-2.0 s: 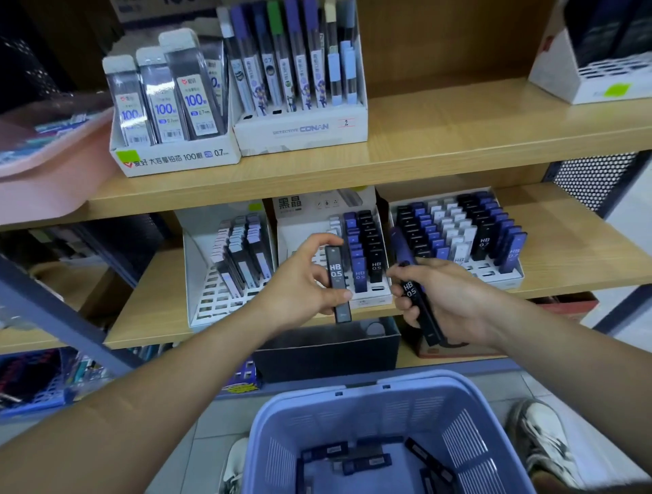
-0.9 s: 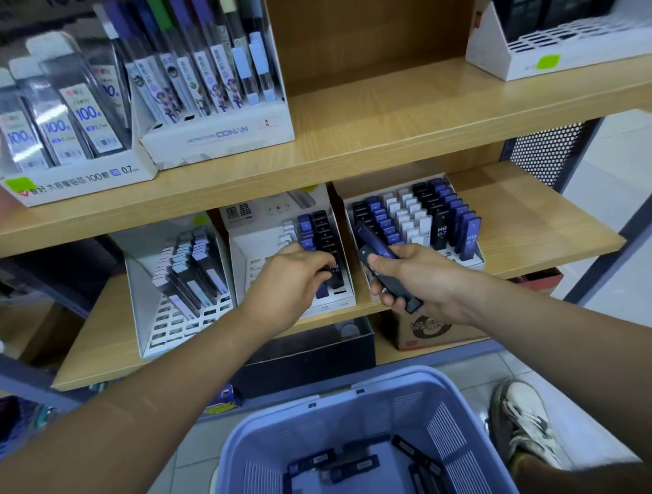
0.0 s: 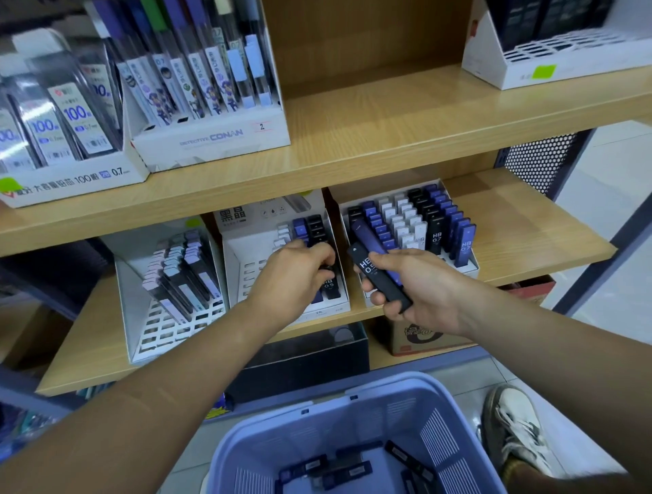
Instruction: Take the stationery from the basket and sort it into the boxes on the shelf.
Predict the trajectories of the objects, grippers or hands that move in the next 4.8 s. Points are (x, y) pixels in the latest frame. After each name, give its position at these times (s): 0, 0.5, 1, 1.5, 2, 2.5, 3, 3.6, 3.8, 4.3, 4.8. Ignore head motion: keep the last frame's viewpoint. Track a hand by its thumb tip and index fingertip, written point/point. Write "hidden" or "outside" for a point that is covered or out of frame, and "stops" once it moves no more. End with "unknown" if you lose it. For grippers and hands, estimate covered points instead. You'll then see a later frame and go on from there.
black HB 0.5 lead case: (379, 277) (345, 288) (245, 284) (188, 304) (170, 289) (222, 320) (202, 296) (263, 250) (268, 250) (271, 243) (270, 244)
blue lead case: (371, 242) (341, 252) (308, 273) (287, 304) (280, 303) (256, 302) (276, 305) (331, 308) (328, 302) (321, 286) (321, 288)
left hand: (334, 266)/(331, 254) (319, 272)/(319, 254) (215, 278)/(220, 264) (166, 295)/(170, 286) (154, 284)/(159, 267) (192, 309)/(199, 294) (175, 281)/(179, 275) (253, 242)/(251, 240) (254, 238)/(262, 230) (251, 226)/(263, 222) (253, 227)/(262, 222)
right hand: (366, 257)/(356, 269) (329, 262)/(320, 282) (277, 293)/(281, 300) (263, 296)/(254, 319) (252, 319)/(243, 317) (208, 322)/(203, 318) (276, 336)/(248, 331) (328, 317)/(312, 297) (322, 308)/(307, 290) (312, 303)/(300, 288) (308, 307)/(299, 293)

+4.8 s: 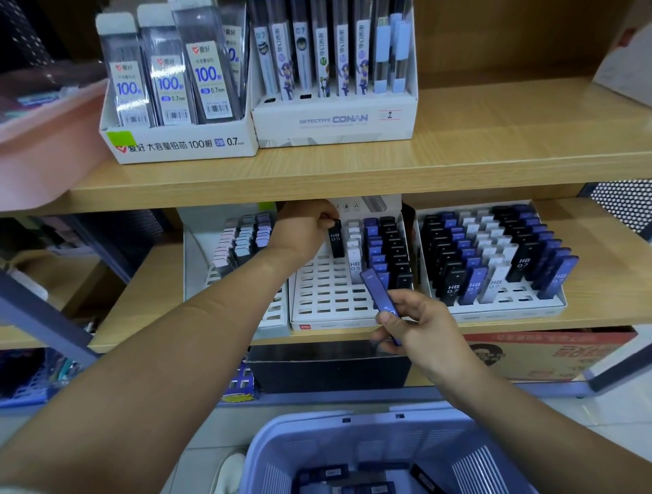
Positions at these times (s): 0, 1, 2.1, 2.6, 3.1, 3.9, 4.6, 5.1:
blue lead case: (380, 294) (362, 293) (317, 245) (323, 244) (324, 244) (321, 238) stops
left hand: (323, 220)/(332, 216) (321, 302)/(328, 295) (309, 233)/(309, 231) (305, 229)/(318, 228) (296, 239)/(314, 229) outside outside outside
right hand: (378, 314)/(372, 298) (359, 297)/(363, 294) (404, 331)/(382, 310) (402, 327)/(382, 302) (402, 325)/(382, 302) outside outside outside

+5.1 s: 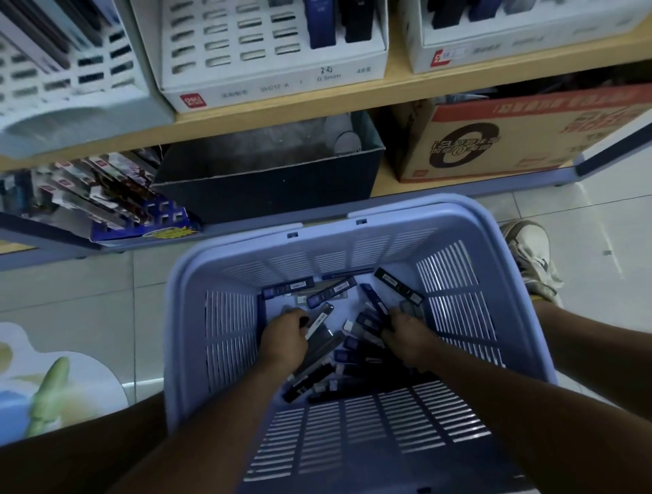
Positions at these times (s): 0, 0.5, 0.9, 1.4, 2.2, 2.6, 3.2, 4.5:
blue lead case: hidden hidden hidden (343, 286) (302, 49) outside outside outside
clear lead case with pale blue cap: (318, 322) (303, 308) (284, 290) (283, 284) (196, 48) (262, 29) (301, 138) hidden
black HB 0.5 lead case: hidden hidden hidden hidden (256, 227) (204, 191) hidden hidden
black HB 0.7 lead case: hidden (394, 374) (438, 396) (463, 395) (572, 315) (500, 291) (605, 351) (571, 280)
left hand: (297, 327)/(306, 318) (321, 272)/(329, 295) (314, 288)/(323, 302) (336, 260)/(325, 274) outside unknown
right hand: (382, 329)/(384, 322) (362, 344)/(355, 335) (398, 366)/(393, 376) (331, 335)/(336, 318) unknown

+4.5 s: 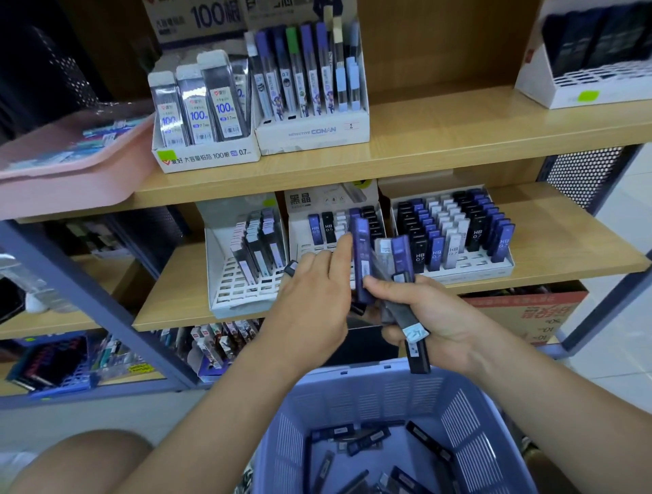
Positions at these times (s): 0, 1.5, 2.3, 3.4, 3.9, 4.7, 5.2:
blue lead case: (362, 260) (308, 229) (317, 231) stops
clear lead case with pale blue cap: (399, 309) (379, 282) (381, 277) (337, 253) (363, 233) (314, 290) (247, 260)
white translucent lead case: (384, 256) (374, 261) (373, 250) (372, 258) (421, 221) (332, 249) (325, 254)
black HB 0.5 lead case: (321, 288) (355, 291) (348, 273) (356, 284) (408, 218) (321, 251) (316, 259)
black HB 0.7 lead case: (417, 351) (440, 327) (424, 316) (432, 318) (419, 297) (360, 314) (349, 323)
blue lead case: (402, 260) (385, 264) (384, 253) (387, 260) (431, 227) (344, 249) (335, 257)
left hand: (339, 295)/(348, 226) (297, 226)/(302, 222) (310, 218)/(312, 211) (305, 232)/(310, 234) (327, 256)/(327, 244) (310, 260)/(304, 260) (241, 249)/(243, 243)
right hand: (358, 287)/(345, 284) (366, 304)/(372, 298) (358, 288)/(366, 282) (368, 297)/(370, 287) (389, 236)/(381, 244) (313, 275)/(319, 277) (316, 283)/(321, 281)

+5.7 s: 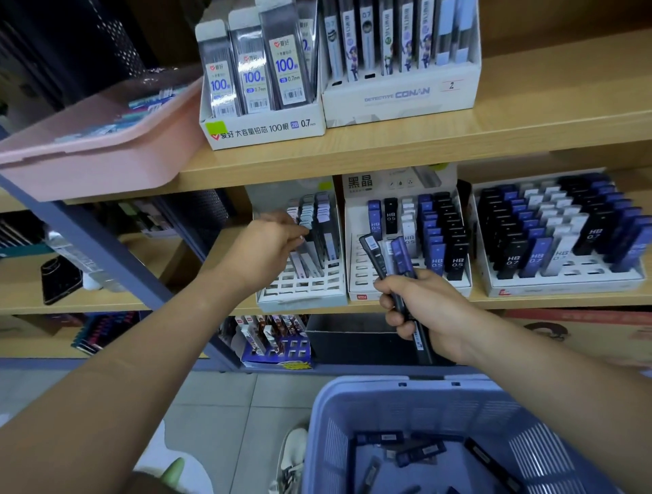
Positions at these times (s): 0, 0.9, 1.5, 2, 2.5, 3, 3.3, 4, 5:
white translucent lead case: (388, 257) (385, 269) (398, 269) (353, 285) (372, 255) (411, 250) (420, 246) hidden (428, 239)
black HB 0.5 lead case: (378, 261) (376, 281) (380, 289) (403, 283) (406, 284) (442, 290) (460, 277) (449, 262) (388, 221)
black HB 0.7 lead case: (421, 341) (437, 349) (459, 345) (467, 359) (471, 360) (532, 359) (528, 350) (527, 321) (471, 292)
blue lead case: (402, 259) (398, 265) (412, 263) (418, 280) (419, 279) (456, 281) (478, 264) (486, 239) (457, 253)
left hand: (295, 236)/(303, 225) (384, 261)/(391, 248) (384, 243)/(382, 248) (339, 260)/(342, 262) (351, 240)/(354, 238) (391, 236)/(397, 226) (411, 232)/(412, 227) (432, 241)/(429, 245) (380, 215)/(381, 206)
right hand: (377, 288)/(385, 291) (367, 298)/(365, 303) (381, 301)/(383, 299) (388, 299)/(393, 314) (404, 308)/(407, 307) (446, 314)/(444, 312) (458, 297)/(449, 294) (460, 257)/(454, 260) (447, 264)/(436, 268)

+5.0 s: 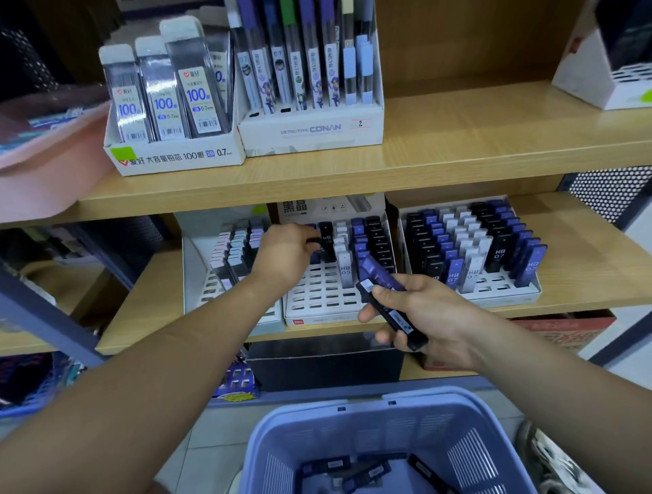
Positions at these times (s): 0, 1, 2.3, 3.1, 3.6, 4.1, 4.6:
black HB 0.7 lead case: (393, 315) (389, 290) (296, 272) (377, 330) (344, 295) (297, 306) (280, 324)
blue lead case: (380, 277) (387, 261) (372, 269) (387, 317) (384, 311) (314, 300) (306, 313)
left hand: (314, 239)/(315, 230) (309, 231)/(327, 217) (285, 249)/(291, 246) (369, 298)/(370, 295) (327, 279)/(330, 270) (285, 287)/(295, 281) (281, 296)/(300, 267)
right hand: (371, 288)/(362, 292) (375, 277)/(363, 273) (367, 271)/(360, 293) (376, 330)/(364, 328) (374, 312)/(368, 314) (306, 304)/(289, 308) (296, 315)/(283, 326)

